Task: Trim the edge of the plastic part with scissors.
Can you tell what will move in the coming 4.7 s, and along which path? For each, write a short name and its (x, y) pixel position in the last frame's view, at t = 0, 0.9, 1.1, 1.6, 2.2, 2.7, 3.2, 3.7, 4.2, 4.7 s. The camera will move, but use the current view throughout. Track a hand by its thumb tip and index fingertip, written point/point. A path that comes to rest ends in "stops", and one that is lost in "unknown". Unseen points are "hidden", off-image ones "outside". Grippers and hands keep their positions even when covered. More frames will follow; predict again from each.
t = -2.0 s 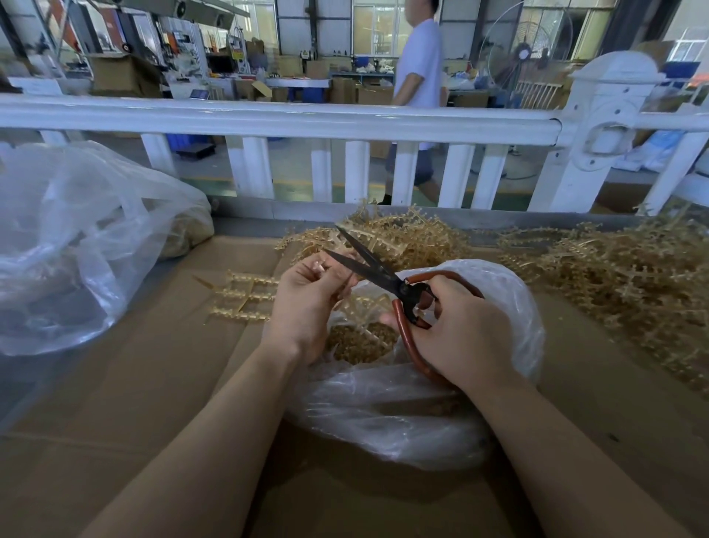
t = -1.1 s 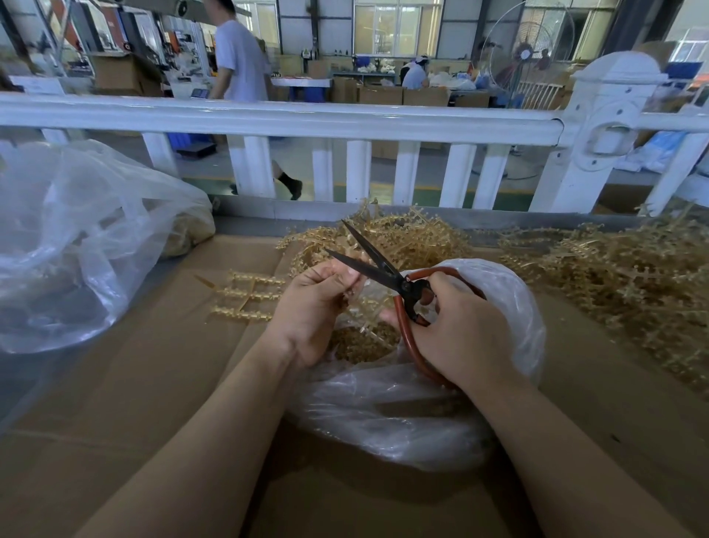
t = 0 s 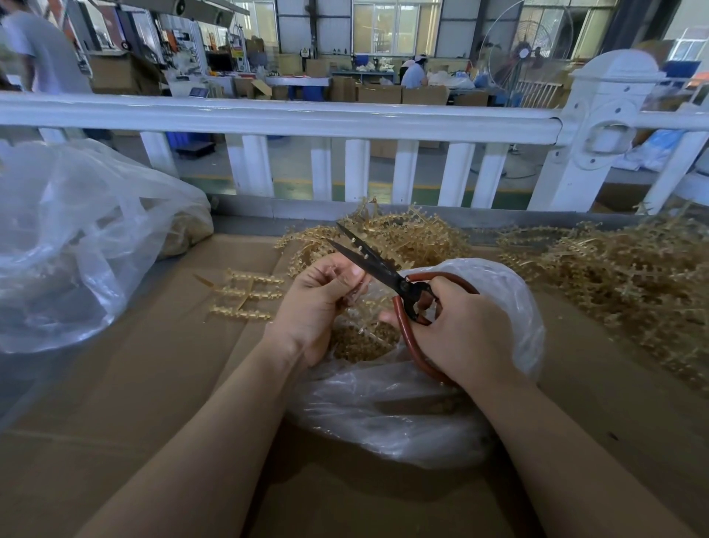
red-handled scissors: (404, 288) (404, 288) (405, 288) (404, 290) (403, 289) (403, 288) (407, 278) (466, 251) (423, 267) (403, 285)
gold plastic sprig: (363, 288) (360, 288) (360, 288) (364, 287) (368, 289) (370, 290) (377, 286) (403, 266) (360, 247) (327, 239)
left hand: (365, 274)/(364, 279) (362, 271)/(366, 269) (361, 274)/(368, 276) (359, 274)/(363, 272) (364, 277)/(373, 272) (363, 275)/(367, 275) (373, 276)/(379, 275) (394, 285)/(384, 276) (365, 264)/(371, 277) (356, 265)/(358, 255)
right hand: (384, 309)/(418, 310) (384, 307)/(415, 305) (382, 307)/(413, 298) (384, 309)/(409, 301) (384, 309)/(402, 294) (387, 305)/(401, 291) (388, 297)/(397, 295) (428, 272)/(431, 275) (393, 287)/(405, 293) (382, 303)/(406, 293)

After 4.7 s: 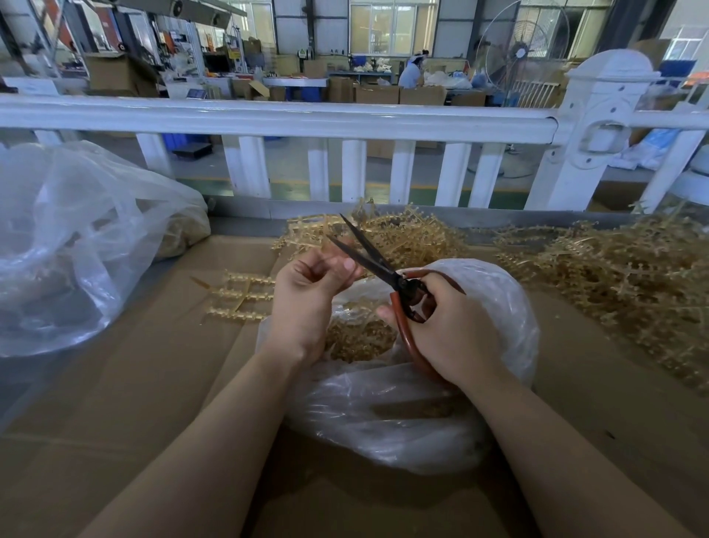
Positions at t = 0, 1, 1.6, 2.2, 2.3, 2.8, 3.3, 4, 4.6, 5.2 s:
gold plastic sprig: (325, 240) (313, 235) (313, 237) (334, 249) (334, 249) (338, 248) (338, 248) (351, 255) (377, 283) (370, 264)
left hand: (353, 266)/(355, 255) (344, 267)/(339, 260) (343, 267)/(343, 258) (346, 267)/(354, 276) (347, 269)/(357, 277) (349, 265)/(352, 271) (346, 265)/(347, 268) (351, 273)/(357, 282) (379, 299)/(384, 292) (377, 284)/(376, 288)
right hand: (380, 304)/(404, 293) (377, 310)/(408, 309) (377, 309)/(410, 308) (379, 303)/(413, 297) (379, 305)/(414, 298) (381, 305)/(418, 311) (379, 308)/(424, 319) (383, 305)/(414, 308) (381, 297)/(390, 291) (392, 294)/(393, 286)

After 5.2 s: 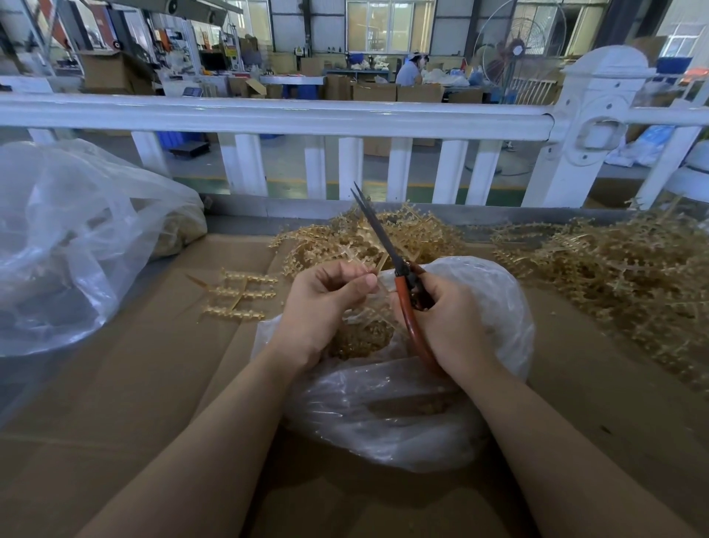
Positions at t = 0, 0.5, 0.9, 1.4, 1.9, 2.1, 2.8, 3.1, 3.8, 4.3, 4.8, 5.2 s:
red-handled scissors: (403, 274) (400, 281) (395, 285) (396, 284) (395, 285) (396, 284) (397, 286) (397, 288) (396, 287) (395, 289) (391, 289) (405, 278)
gold plastic sprig: (367, 261) (353, 266) (352, 262) (359, 262) (361, 262) (362, 260) (350, 254) (356, 260) (356, 257) (356, 256) (352, 255) (345, 266)
left hand: (375, 281)/(373, 284) (352, 262)/(351, 266) (352, 275)/(355, 267) (359, 273)/(357, 274) (359, 271)/(353, 271) (362, 275)/(360, 271) (343, 259)/(345, 264) (347, 265)/(349, 270) (345, 262)/(345, 266) (346, 265)/(354, 266) (340, 262)/(349, 262) (324, 256)/(323, 253)
right hand: (389, 290)/(390, 282) (371, 307)/(406, 291) (368, 307)/(406, 298) (368, 304)/(413, 308) (371, 307)/(405, 300) (369, 309)/(405, 300) (373, 307)/(405, 300) (375, 307)/(403, 298) (374, 307)/(404, 298) (369, 314)/(390, 282) (367, 312)/(391, 295) (377, 301)/(393, 288)

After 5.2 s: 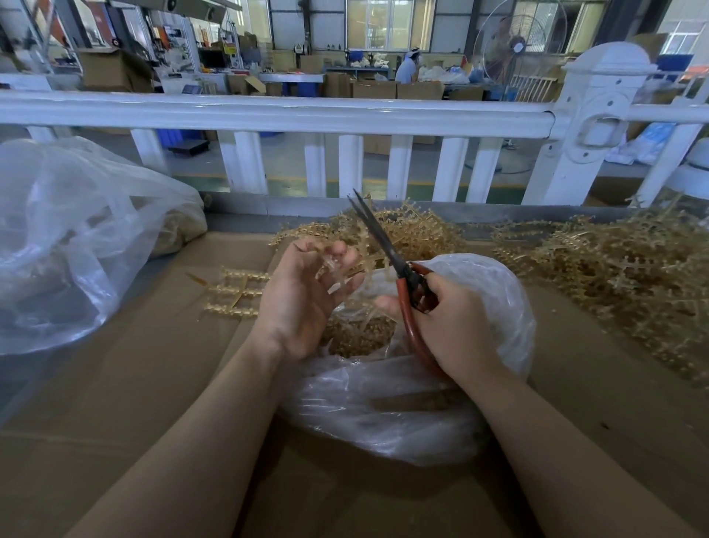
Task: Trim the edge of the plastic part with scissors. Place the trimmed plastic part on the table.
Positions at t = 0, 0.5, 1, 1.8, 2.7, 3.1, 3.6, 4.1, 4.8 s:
red-handled scissors: (405, 275) (428, 258) (434, 255) (435, 256) (437, 256) (439, 255) (419, 266) (437, 255) (434, 257)
gold plastic sprig: (346, 264) (363, 257) (361, 256) (365, 259) (270, 235) (232, 289) (223, 303) stops
gold plastic sprig: hidden hidden hidden hidden (362, 308) (362, 308) (363, 305) (364, 263) (359, 281)
left hand: (325, 254)/(324, 251) (319, 256)/(323, 252) (337, 253)/(340, 255) (323, 251)/(325, 250) (233, 238)/(235, 230) (211, 271)/(196, 271) (394, 306)/(373, 290) (354, 249)/(374, 275) (367, 267)/(398, 310)
right hand: (378, 298)/(394, 286) (400, 274)/(405, 291) (406, 274)/(408, 289) (407, 273)/(405, 290) (417, 269)/(403, 283) (417, 266)/(406, 283) (401, 275)/(407, 301) (409, 271)/(408, 288) (402, 278)/(405, 292)

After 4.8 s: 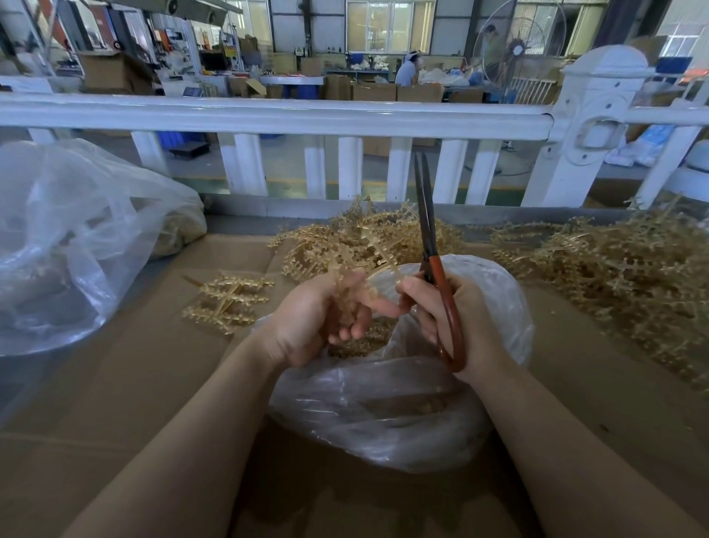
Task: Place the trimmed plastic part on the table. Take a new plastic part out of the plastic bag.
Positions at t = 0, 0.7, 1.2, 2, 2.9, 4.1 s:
red-handled scissors: (432, 258) (439, 256) (438, 257) (404, 274) (443, 249) (441, 251)
gold plastic sprig: (357, 283) (283, 225) (220, 269) (221, 284) stops
gold plastic sprig: hidden hidden hidden (330, 253) (388, 275) (383, 275)
left hand: (365, 269)/(395, 312) (296, 223)/(326, 247) (220, 293)/(210, 272) (311, 255)/(313, 252) (400, 289)/(360, 275) (374, 271)/(360, 283)
right hand: (400, 280)/(403, 294) (412, 273)/(402, 291) (406, 274)/(403, 289) (380, 289)/(395, 297) (409, 281)/(406, 275) (416, 263)/(396, 282)

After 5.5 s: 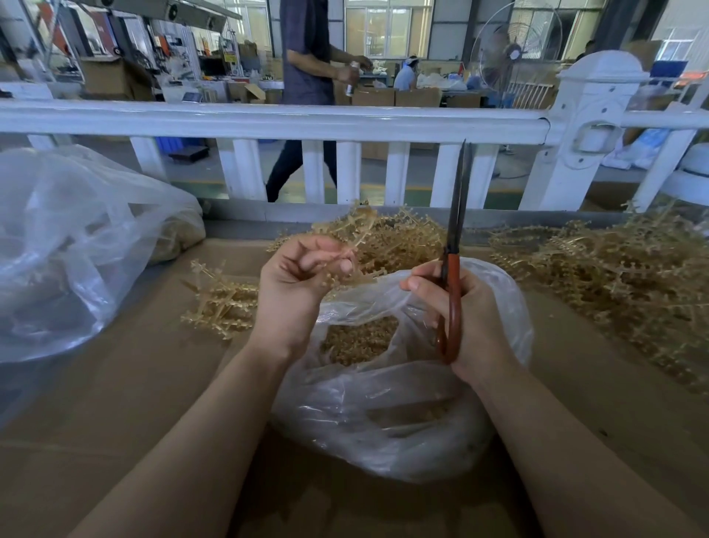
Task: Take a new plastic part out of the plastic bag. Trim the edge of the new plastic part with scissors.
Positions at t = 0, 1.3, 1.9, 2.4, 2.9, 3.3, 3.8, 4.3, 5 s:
red-handled scissors: (452, 252) (441, 253) (472, 248) (432, 256) (411, 269) (404, 280) (398, 286) (392, 290) (391, 289)
gold plastic sprig: (350, 253) (367, 277) (376, 281) (361, 264) (328, 251) (325, 249) (332, 252) (324, 253) (323, 253)
left hand: (351, 270)/(337, 252) (321, 236)/(360, 264) (386, 321)/(393, 308) (387, 292)/(387, 294) (355, 267)/(355, 264) (347, 267)/(346, 258) (350, 270)/(351, 273) (345, 275)/(351, 273) (346, 274)/(345, 278)
right hand: (404, 284)/(414, 276) (401, 281)/(410, 280) (423, 267)/(439, 273) (393, 288)/(399, 288) (383, 288)/(400, 284) (382, 300)/(402, 291) (379, 304)/(402, 290) (372, 311)/(396, 296) (372, 306)/(398, 295)

